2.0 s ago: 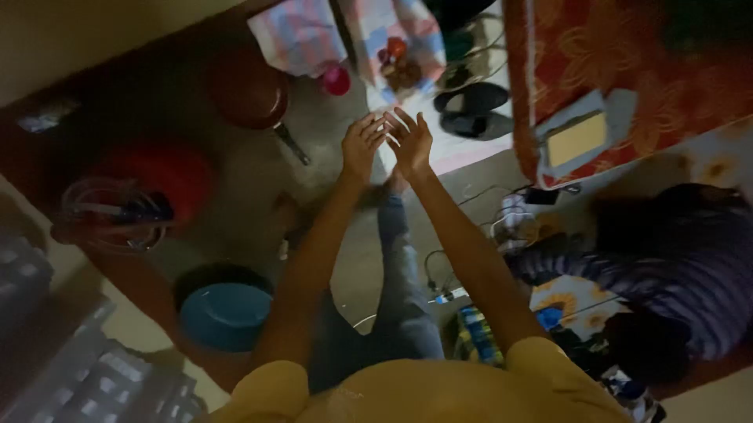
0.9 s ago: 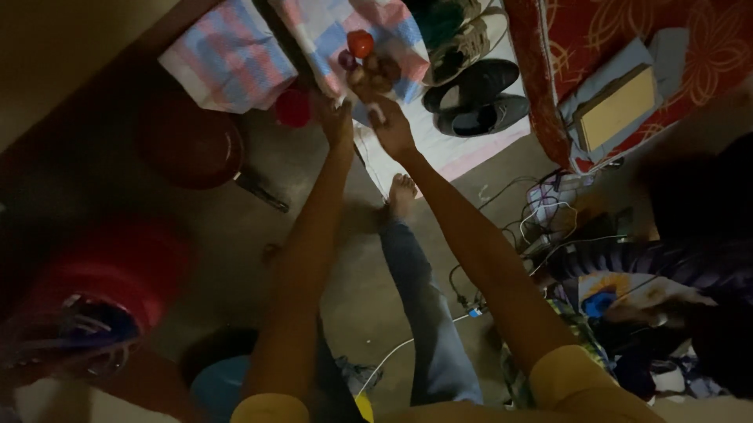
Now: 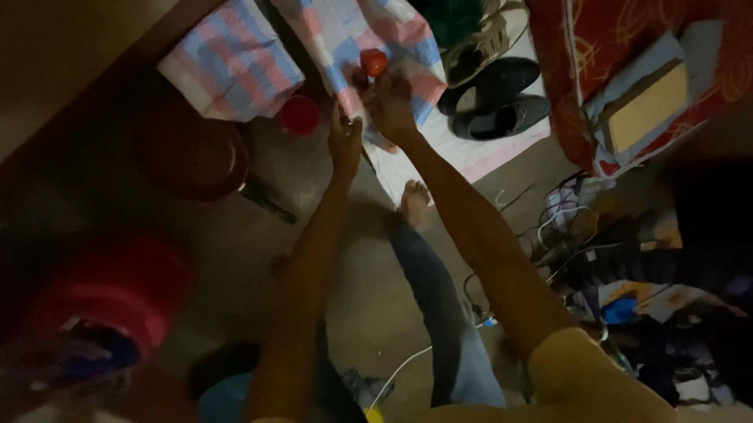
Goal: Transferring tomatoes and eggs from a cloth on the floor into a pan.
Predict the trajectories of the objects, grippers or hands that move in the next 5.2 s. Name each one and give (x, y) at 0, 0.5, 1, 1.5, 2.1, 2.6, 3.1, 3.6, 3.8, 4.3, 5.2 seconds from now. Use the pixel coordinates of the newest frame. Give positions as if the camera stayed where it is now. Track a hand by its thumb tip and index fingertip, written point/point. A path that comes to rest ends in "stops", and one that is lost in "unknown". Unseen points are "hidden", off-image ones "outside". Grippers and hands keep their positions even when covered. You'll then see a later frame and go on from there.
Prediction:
red tomato: (373, 61) (376, 62) (379, 63) (340, 128) (297, 173) (274, 200) (269, 192) (288, 201) (286, 202) (283, 217) (260, 260)
left hand: (358, 120)/(337, 97) (356, 106)/(335, 87) (355, 109)/(337, 92) (339, 145)/(319, 103) (281, 157)/(292, 143) (251, 173)/(278, 154) (251, 182)/(260, 131) (326, 197)/(284, 156) (328, 184)/(284, 159) (322, 182)/(287, 174) (314, 189)/(280, 166)
right hand: (366, 113)/(366, 99) (362, 84)/(363, 61) (373, 74)/(392, 46) (369, 106)/(344, 100) (325, 133)/(309, 144) (305, 145)/(297, 164) (302, 160)/(296, 129) (344, 130)/(322, 145) (345, 151)/(320, 126) (342, 158)/(307, 133) (323, 197)/(294, 140)

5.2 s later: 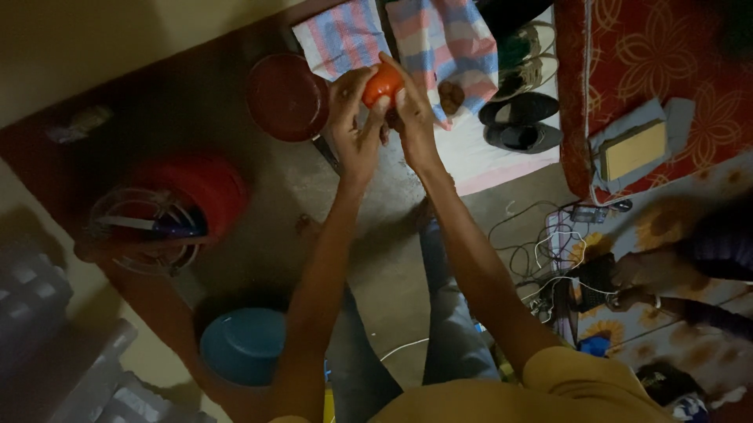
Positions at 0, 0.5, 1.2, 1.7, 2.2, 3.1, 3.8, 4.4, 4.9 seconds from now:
red tomato: (382, 86) (387, 99) (346, 102) (313, 97) (311, 85) (289, 75) stops
left hand: (388, 99)/(375, 69) (368, 93)/(386, 90) (365, 110)/(344, 78) (334, 118)/(313, 93) (325, 107)/(313, 85) (336, 105)/(329, 85) (393, 100)/(385, 84) (395, 106)/(386, 79) (397, 100)/(387, 71)
right hand: (404, 94)/(386, 58) (417, 75)/(388, 84) (386, 86)/(368, 90) (336, 99)/(343, 86) (325, 97)/(330, 80) (337, 111)/(337, 88) (411, 104)/(423, 86) (399, 89)/(404, 79) (405, 86)/(409, 83)

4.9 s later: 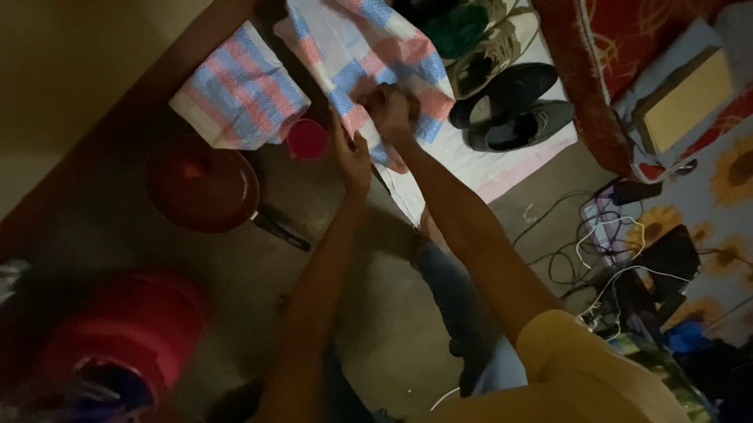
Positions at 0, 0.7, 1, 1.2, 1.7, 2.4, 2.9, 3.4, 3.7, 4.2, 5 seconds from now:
small red onion: hidden hidden hidden (385, 96) (402, 149) (379, 205) (370, 207) (378, 198) (376, 200) (380, 209) (393, 201)
left hand: (359, 135)/(333, 108) (361, 135)/(338, 110) (364, 132)/(339, 110) (365, 134)/(342, 115) (382, 143)/(389, 110) (344, 188)/(395, 191) (327, 204)/(377, 176) (352, 188)/(384, 165) (346, 203)/(370, 170) (358, 227)/(363, 175) (386, 219)/(367, 170)
right hand: (370, 103)/(374, 98) (373, 105)/(375, 82) (372, 94)/(379, 90) (371, 92)/(378, 94) (419, 127)/(393, 134) (392, 192)/(392, 189) (385, 201)/(384, 194) (392, 202)/(391, 198) (382, 211)/(384, 175) (382, 209)/(377, 176) (398, 210)/(398, 186)

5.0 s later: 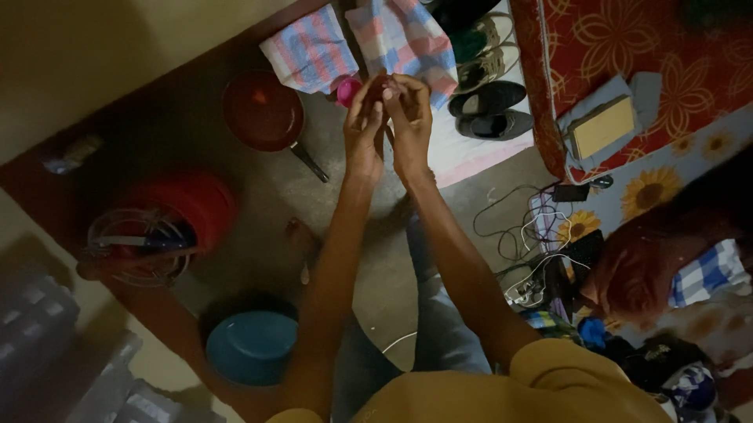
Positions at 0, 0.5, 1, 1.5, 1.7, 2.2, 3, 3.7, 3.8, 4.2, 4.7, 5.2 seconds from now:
small red onion: (387, 89) (383, 93) (383, 102) (374, 102) (367, 99) (337, 103) (301, 109) (294, 85) (294, 85) hidden hidden hidden
left hand: (379, 104)/(373, 76) (382, 103)/(377, 76) (366, 93)/(375, 85) (357, 103)/(361, 74) (350, 103)/(361, 84) (318, 105)/(330, 86) (304, 119)/(294, 105) (311, 120)/(302, 99) (310, 116)/(305, 100) (341, 116)/(338, 97) (381, 108)/(380, 98) (378, 106)/(370, 90)
right hand: (389, 94)/(393, 80) (391, 95)/(393, 83) (399, 97)/(395, 90) (388, 99)/(386, 86) (378, 106)/(379, 89) (346, 111)/(346, 91) (313, 110)/(307, 103) (310, 108)/(303, 103) (314, 112)/(305, 102) (345, 108)/(340, 96) (402, 103)/(401, 97) (389, 95)/(397, 97)

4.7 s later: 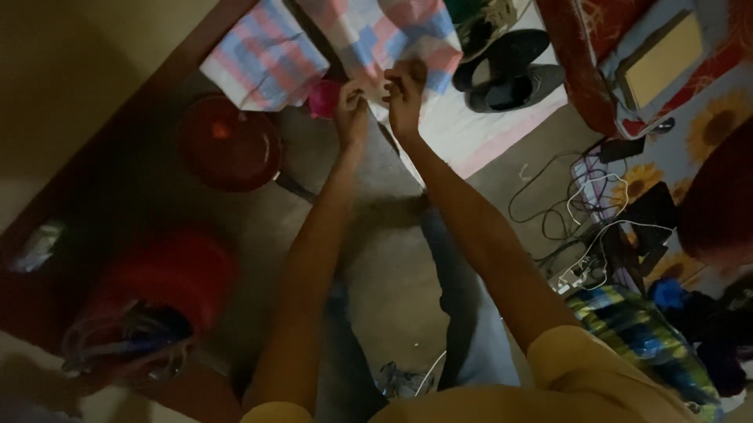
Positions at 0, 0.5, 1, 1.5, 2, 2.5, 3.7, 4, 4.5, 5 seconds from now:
small brown egg-shaped potato: hidden hidden hidden (379, 47) (399, 85) (417, 104) (443, 114) (447, 116) (460, 116) (462, 112)
left hand: (367, 97)/(363, 84) (363, 95)/(348, 77) (361, 101)/(343, 87) (362, 100)/(350, 78) (382, 89)/(382, 68) (420, 105)/(412, 83) (447, 106)/(458, 92) (436, 99)/(451, 88) (446, 115)/(450, 73) (422, 101)/(441, 92)
right hand: (391, 83)/(387, 74) (372, 75)/(384, 75) (369, 76)/(371, 72) (373, 50)/(378, 44) (418, 72)/(393, 78) (447, 85)/(410, 103) (462, 105)/(440, 121) (465, 111)/(436, 109) (487, 99)/(451, 122) (448, 119)/(462, 86)

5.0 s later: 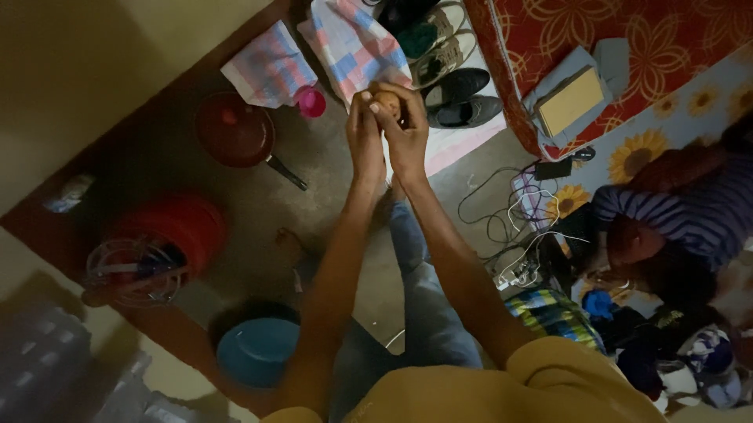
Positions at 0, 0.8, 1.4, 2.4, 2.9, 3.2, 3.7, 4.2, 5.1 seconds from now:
small brown egg-shaped potato: (387, 105) (385, 107) (382, 104) (385, 97) (386, 97) (361, 112) (309, 134) (283, 127) (260, 131)
left hand: (364, 95)/(380, 92) (385, 102)/(384, 91) (369, 97)/(384, 86) (390, 114)/(390, 98) (388, 114)/(379, 78) (382, 122)/(357, 88) (323, 144)/(301, 130) (298, 143)/(284, 125) (320, 123)/(306, 101)
right hand: (373, 106)/(381, 86) (400, 96)/(390, 106) (382, 117)/(390, 85) (407, 96)/(394, 80) (408, 99)/(394, 80) (381, 112)/(365, 95) (321, 136)/(320, 126) (298, 133)/(289, 122) (316, 121)/(311, 106)

